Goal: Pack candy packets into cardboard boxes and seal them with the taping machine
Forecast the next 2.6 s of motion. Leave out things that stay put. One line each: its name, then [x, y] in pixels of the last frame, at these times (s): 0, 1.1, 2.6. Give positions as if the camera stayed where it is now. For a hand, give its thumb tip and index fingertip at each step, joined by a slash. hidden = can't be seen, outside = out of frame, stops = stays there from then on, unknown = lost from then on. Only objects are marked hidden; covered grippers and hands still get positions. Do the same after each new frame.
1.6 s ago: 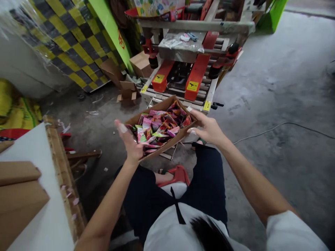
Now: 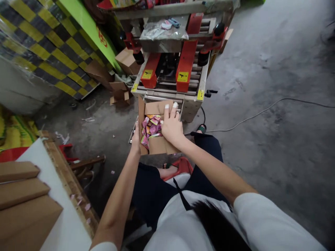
cardboard box of candy packets: [159, 127] [161, 119] [163, 75]
left hand: [137, 119]/[142, 112] [160, 121]/[159, 110] [141, 170]/[142, 163]
right hand: [163, 120]/[166, 105] [162, 118]/[164, 102] [147, 89]/[157, 70]

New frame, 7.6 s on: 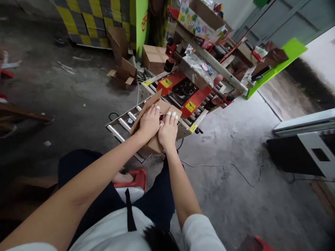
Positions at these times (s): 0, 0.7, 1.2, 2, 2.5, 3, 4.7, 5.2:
cardboard box of candy packets: [157, 124] [157, 124] [158, 125] [157, 122] [169, 98] [168, 99] hidden hidden
left hand: [160, 117]/[159, 106] [156, 116]/[153, 109] unknown
right hand: [163, 122]/[169, 112] [161, 123]/[167, 113] [163, 122]/[166, 113] [141, 145]/[157, 124] [158, 106]/[173, 94] [139, 146]/[143, 139] unknown

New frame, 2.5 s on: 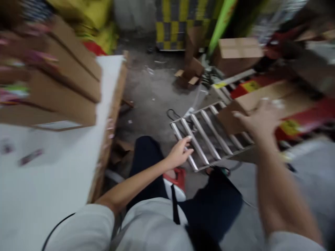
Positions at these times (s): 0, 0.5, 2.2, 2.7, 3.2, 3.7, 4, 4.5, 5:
cardboard box of candy packets: [44, 101] [4, 116] hidden [216, 142] [214, 140] [215, 138] [214, 137] [220, 137] [219, 136]
left hand: [190, 147]/[191, 135] [41, 107]/[18, 102] [225, 153]/[233, 130] [218, 159]/[234, 141] [218, 156]/[227, 141] [215, 148]/[229, 135] [221, 161]/[230, 147] [219, 162]/[223, 147] [219, 163]/[223, 147]
right hand: [233, 115]/[261, 102] [196, 152]/[199, 145] unknown

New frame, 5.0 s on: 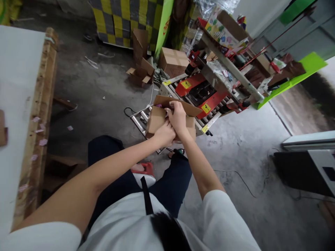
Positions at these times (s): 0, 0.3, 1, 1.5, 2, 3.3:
cardboard box of candy packets: [173, 121] [171, 120] [175, 124] [168, 106] [169, 108] [191, 97]
left hand: [176, 140]/[176, 128] [177, 140]/[179, 124] [168, 133]/[176, 110] [169, 106]/[164, 93] [172, 115]/[167, 94] [198, 105]/[196, 86]
right hand: [168, 107]/[168, 103] [174, 108]/[177, 103] [181, 123]/[188, 115] [171, 120]/[169, 118] [168, 122]/[165, 120] [176, 155]/[173, 154]

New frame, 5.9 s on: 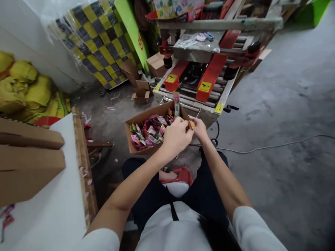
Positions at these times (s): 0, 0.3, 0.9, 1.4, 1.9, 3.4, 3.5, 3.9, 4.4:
cardboard box of candy packets: [156, 128] [156, 128] [155, 138] [154, 131] [152, 130] [161, 128] [164, 130] [170, 135] [174, 126]
orange candy packet: [191, 125] [182, 108] hidden hidden hidden hidden hidden hidden hidden
left hand: [191, 128]/[189, 130] [181, 108]/[183, 108] [131, 141]/[126, 121] [162, 137]/[161, 121] [159, 147]/[163, 123] unknown
right hand: [188, 118]/[188, 119] [192, 118]/[186, 118] [169, 124]/[162, 122] [157, 139]/[161, 140] [174, 154]/[160, 145] [170, 116]/[169, 115] [170, 116]/[169, 115] [185, 112]/[183, 104] [197, 115]/[201, 108]

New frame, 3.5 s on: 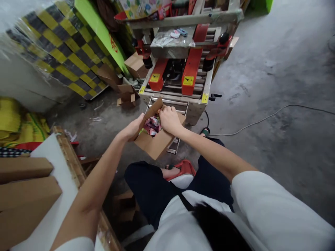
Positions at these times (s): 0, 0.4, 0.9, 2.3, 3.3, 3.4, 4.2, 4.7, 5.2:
cardboard box of candy packets: [159, 129] [165, 133] [167, 123] hidden hidden hidden hidden hidden hidden
cardboard box of candy packets: [25, 208] [25, 208] [25, 208] outside [120, 204] [132, 178] [161, 127] [157, 125] [159, 124]
left hand: [147, 113]/[153, 115] [168, 142]/[155, 117] [172, 128]/[157, 110] outside [180, 206]/[169, 189] [184, 180]/[177, 166] [137, 153]/[117, 132] [164, 140]/[165, 122] unknown
right hand: [161, 114]/[160, 113] [175, 107]/[172, 100] [186, 108]/[189, 101] [202, 149]/[202, 147] [163, 157]/[157, 165] [170, 147]/[163, 154] [185, 115]/[189, 115] [179, 137]/[174, 129] [172, 128]/[172, 124]

